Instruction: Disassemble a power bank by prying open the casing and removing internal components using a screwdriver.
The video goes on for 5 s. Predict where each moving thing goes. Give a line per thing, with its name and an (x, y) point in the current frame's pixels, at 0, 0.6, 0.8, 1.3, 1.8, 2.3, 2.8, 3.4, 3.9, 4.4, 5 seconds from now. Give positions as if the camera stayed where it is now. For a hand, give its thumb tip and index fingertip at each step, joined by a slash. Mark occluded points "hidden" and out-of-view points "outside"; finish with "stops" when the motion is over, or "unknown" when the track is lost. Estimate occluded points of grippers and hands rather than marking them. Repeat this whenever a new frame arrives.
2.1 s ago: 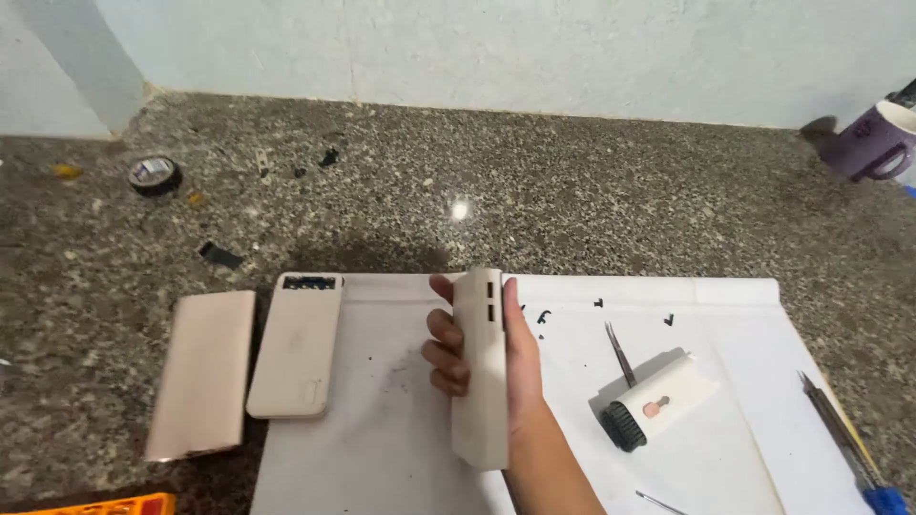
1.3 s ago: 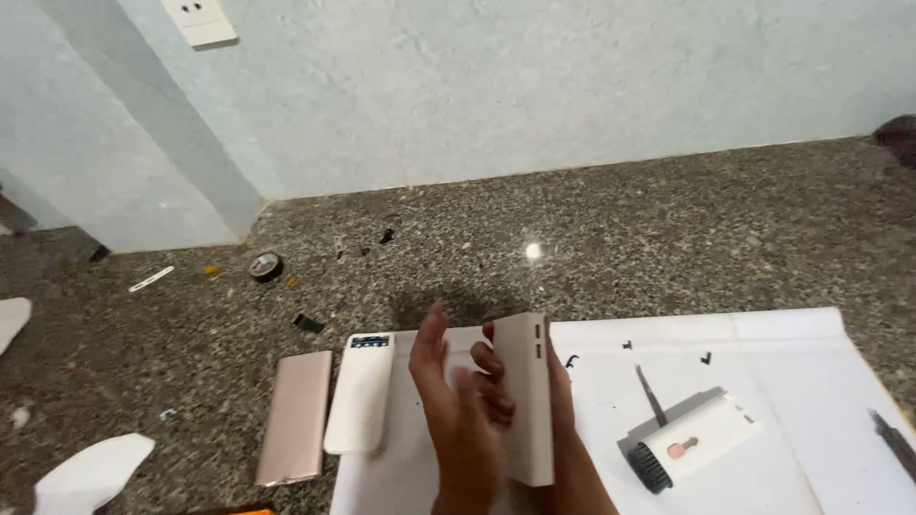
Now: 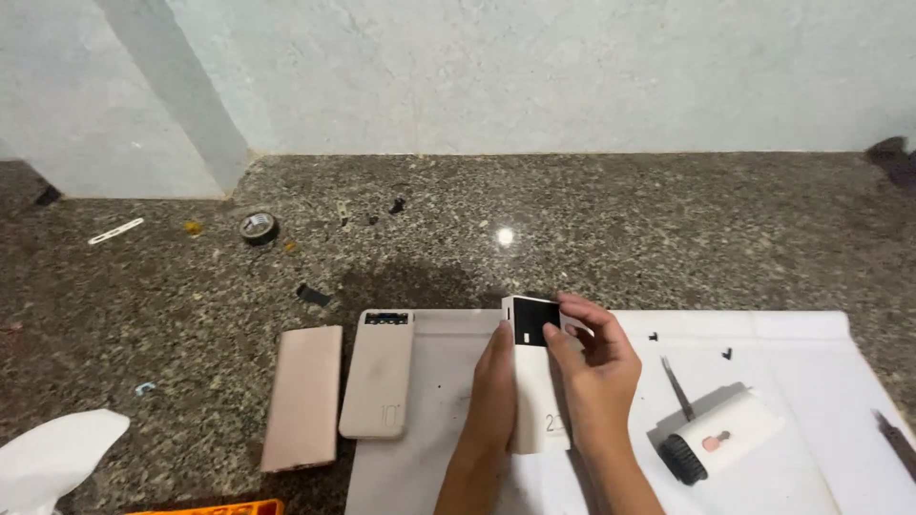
white power bank body with blue cells: (538, 375) (552, 379) (557, 385) (542, 385) (538, 387) (542, 393) (509, 375) (517, 341) (518, 352) (507, 349) (507, 351)
blue-handled screwdriver: hidden hidden hidden (630, 426) (644, 386) (690, 345) (673, 343) (671, 341) (688, 345) (694, 349) (694, 356)
left hand: (505, 325)/(540, 319) (531, 329)/(540, 359) (544, 333)/(548, 353) (511, 335)/(511, 304) (503, 325)/(516, 302) (539, 334)/(525, 304) (502, 341)/(490, 326) (496, 339)/(471, 321) (525, 359)/(471, 333) (505, 352)/(456, 342) (504, 353)/(453, 345)
right hand: (552, 329)/(565, 312) (868, 499)/(854, 472) unknown

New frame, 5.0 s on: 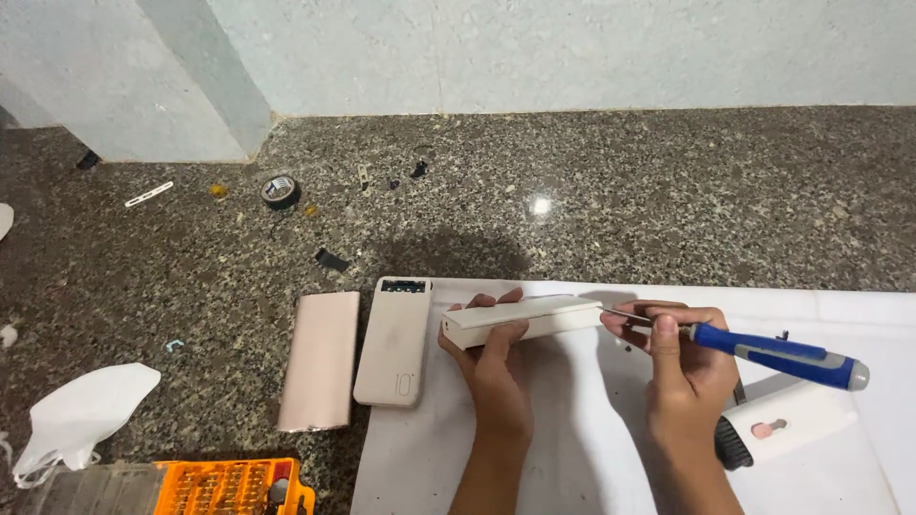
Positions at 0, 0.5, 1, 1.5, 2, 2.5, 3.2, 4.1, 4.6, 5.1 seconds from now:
white power bank body with blue cells: (522, 325) (521, 321) (522, 320) (520, 319) (526, 323) (548, 335) (549, 335) stops
white power bank back cover: (522, 310) (521, 307) (521, 305) (520, 305) (526, 309) (553, 313) stops
blue-handled screwdriver: (731, 343) (715, 364) (694, 377) (702, 366) (706, 367) (711, 341) (720, 339) (697, 352) stops
left hand: (518, 326)/(465, 315) (517, 324)/(466, 314) (520, 321)/(467, 318) (516, 321)/(464, 320) (534, 325)/(481, 313) (589, 336)/(515, 307) (589, 335)/(517, 311) (590, 346)/(523, 312) (583, 347)/(522, 313) (581, 348)/(522, 312)
right hand: (665, 320)/(658, 320) (646, 327)/(640, 329) (628, 328)/(620, 322) (637, 324)/(629, 326) (633, 330)/(623, 336) (641, 332)/(629, 332) (680, 322)/(662, 322) (641, 358)/(630, 319) (633, 360)/(641, 331) (630, 355)/(642, 340)

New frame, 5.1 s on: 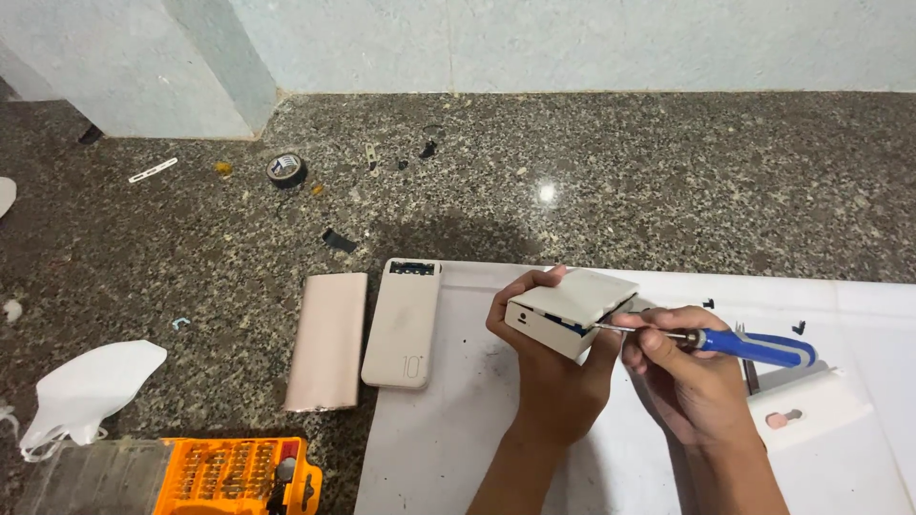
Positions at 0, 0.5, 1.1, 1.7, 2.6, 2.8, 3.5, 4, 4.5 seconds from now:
white power bank body with blue cells: (568, 323) (568, 322) (545, 305) (558, 307) (543, 308) (540, 309) stops
white power bank back cover: (575, 296) (574, 300) (546, 288) (558, 285) (545, 287) (542, 286) stops
blue-handled screwdriver: (711, 340) (711, 342) (739, 300) (738, 291) (732, 308) stops
left hand: (597, 332)/(536, 293) (612, 328)/(535, 294) (557, 295)/(500, 293) (510, 288)/(502, 265) (478, 279)/(532, 262) (475, 279)/(530, 260) stops
right hand: (644, 340)/(658, 324) (645, 346)/(658, 328) (698, 284)/(700, 272) (703, 285)/(689, 276) (677, 302)/(683, 313) (675, 303)/(678, 309) (663, 308)/(675, 305) (664, 311)/(680, 306) (665, 309)/(683, 305)

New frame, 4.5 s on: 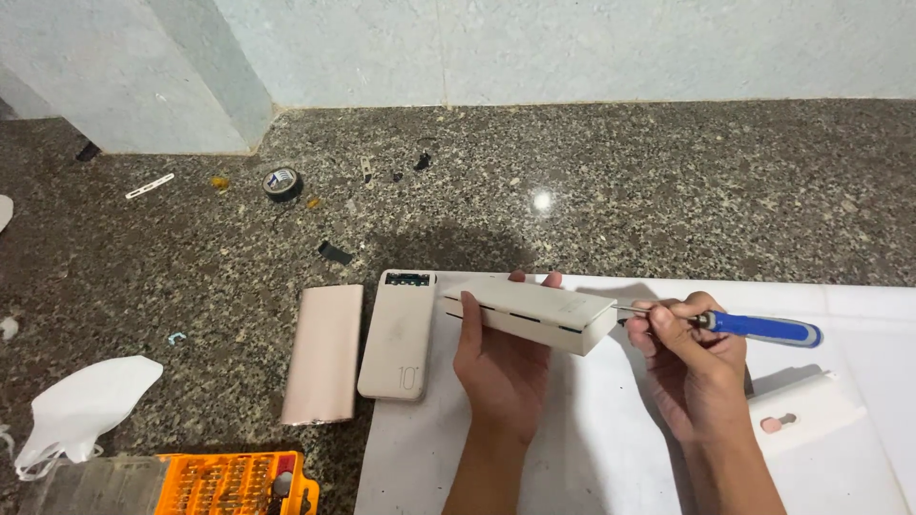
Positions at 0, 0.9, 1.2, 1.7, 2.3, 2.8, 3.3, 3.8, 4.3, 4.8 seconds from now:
white power bank body with blue cells: (530, 323) (521, 314) (517, 312) (515, 313) (522, 343) (551, 341) (555, 341) (556, 343) (563, 344) (563, 350)
white power bank back cover: (531, 300) (521, 294) (517, 292) (515, 290) (519, 333) (545, 337) (547, 338) (547, 339) (545, 336) (560, 345)
blue-handled screwdriver: (721, 323) (725, 343) (710, 357) (688, 372) (705, 310) (693, 316) (705, 324) (709, 328) (692, 323) (705, 317)
left hand: (464, 295)/(517, 275) (461, 299)/(505, 280) (460, 299)/(505, 280) (455, 299)/(501, 278) (464, 297)/(518, 264) (506, 291)/(567, 264) (513, 294)/(569, 269) (516, 295)/(566, 272) (518, 294)/(585, 276) (534, 298)/(586, 277)
right hand: (657, 319)/(675, 314) (640, 307)/(659, 316) (629, 303)/(638, 312) (628, 329)/(633, 322) (663, 314)/(650, 301) (654, 309)/(646, 314) (658, 321)/(656, 340) (657, 326)/(653, 337) (641, 322)/(637, 332) (665, 311)/(661, 318)

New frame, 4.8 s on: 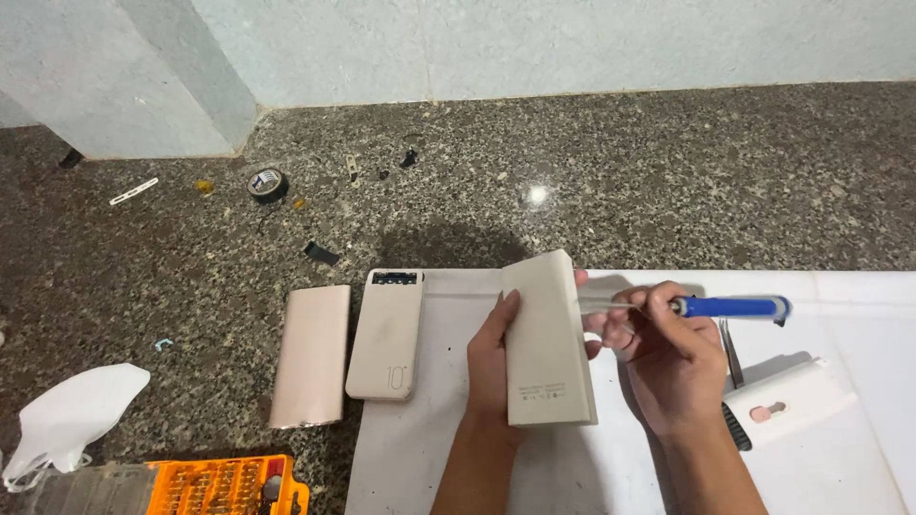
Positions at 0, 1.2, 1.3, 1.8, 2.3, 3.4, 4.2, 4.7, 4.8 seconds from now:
white power bank body with blue cells: (550, 343) (565, 358) (566, 358) (570, 359) (574, 355) (529, 332) (575, 337) (578, 339) (591, 367)
white power bank back cover: (547, 339) (566, 357) (566, 357) (573, 357) (574, 354) (605, 305) (669, 284) (665, 283) (659, 285)
blue-handled screwdriver: (691, 306) (726, 307) (726, 307) (723, 306) (732, 312) (668, 347) (741, 330) (753, 338) (750, 334)
left hand: (519, 292)/(573, 269) (550, 301)/(580, 270) (549, 301)/(578, 271) (555, 303)/(579, 270) (553, 301)/(554, 257) (514, 287)/(509, 268) (573, 314)/(528, 263) (563, 310)/(546, 264) (582, 314)/(559, 270)
right hand: (652, 301)/(648, 308) (682, 289)/(677, 298) (681, 289)/(677, 299) (680, 291)/(676, 299) (687, 275)/(674, 269) (588, 325)/(625, 308) (682, 293)/(695, 301) (699, 283)/(661, 245) (700, 284)/(642, 235)

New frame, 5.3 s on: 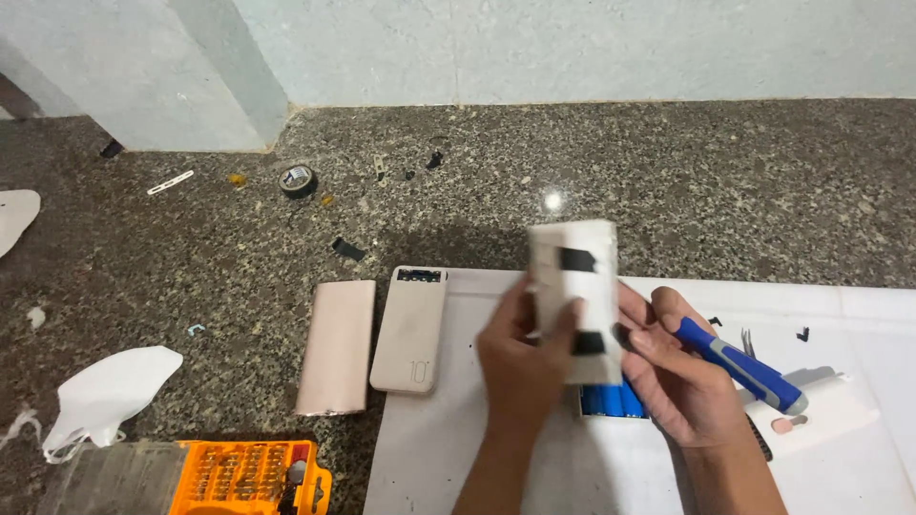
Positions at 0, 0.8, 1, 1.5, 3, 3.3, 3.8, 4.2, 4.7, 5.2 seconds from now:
white power bank body with blue cells: (615, 389) (615, 389) (615, 389) (615, 389) (640, 358) stops
white power bank back cover: (575, 302) (485, 317) (482, 326) stops
blue-handled screwdriver: (713, 349) (736, 341) (740, 340) (742, 340) (744, 313) stops
left hand: (572, 302)/(549, 271) (478, 319)/(466, 267) (519, 315)/(499, 274) (538, 316)/(521, 279) (612, 346)/(586, 283) (619, 346)/(588, 285) (624, 349)/(594, 292) (617, 346)/(594, 292) (625, 361)/(597, 291) (641, 370)/(593, 290)
right hand: (636, 339)/(669, 332) (657, 309)/(686, 313) (654, 308)/(688, 312) (689, 286)/(687, 271) (689, 278)/(686, 294) (689, 279)/(684, 294) (704, 278)/(696, 298) (691, 280)/(685, 297) (696, 279)/(693, 301) (696, 279)/(695, 299)

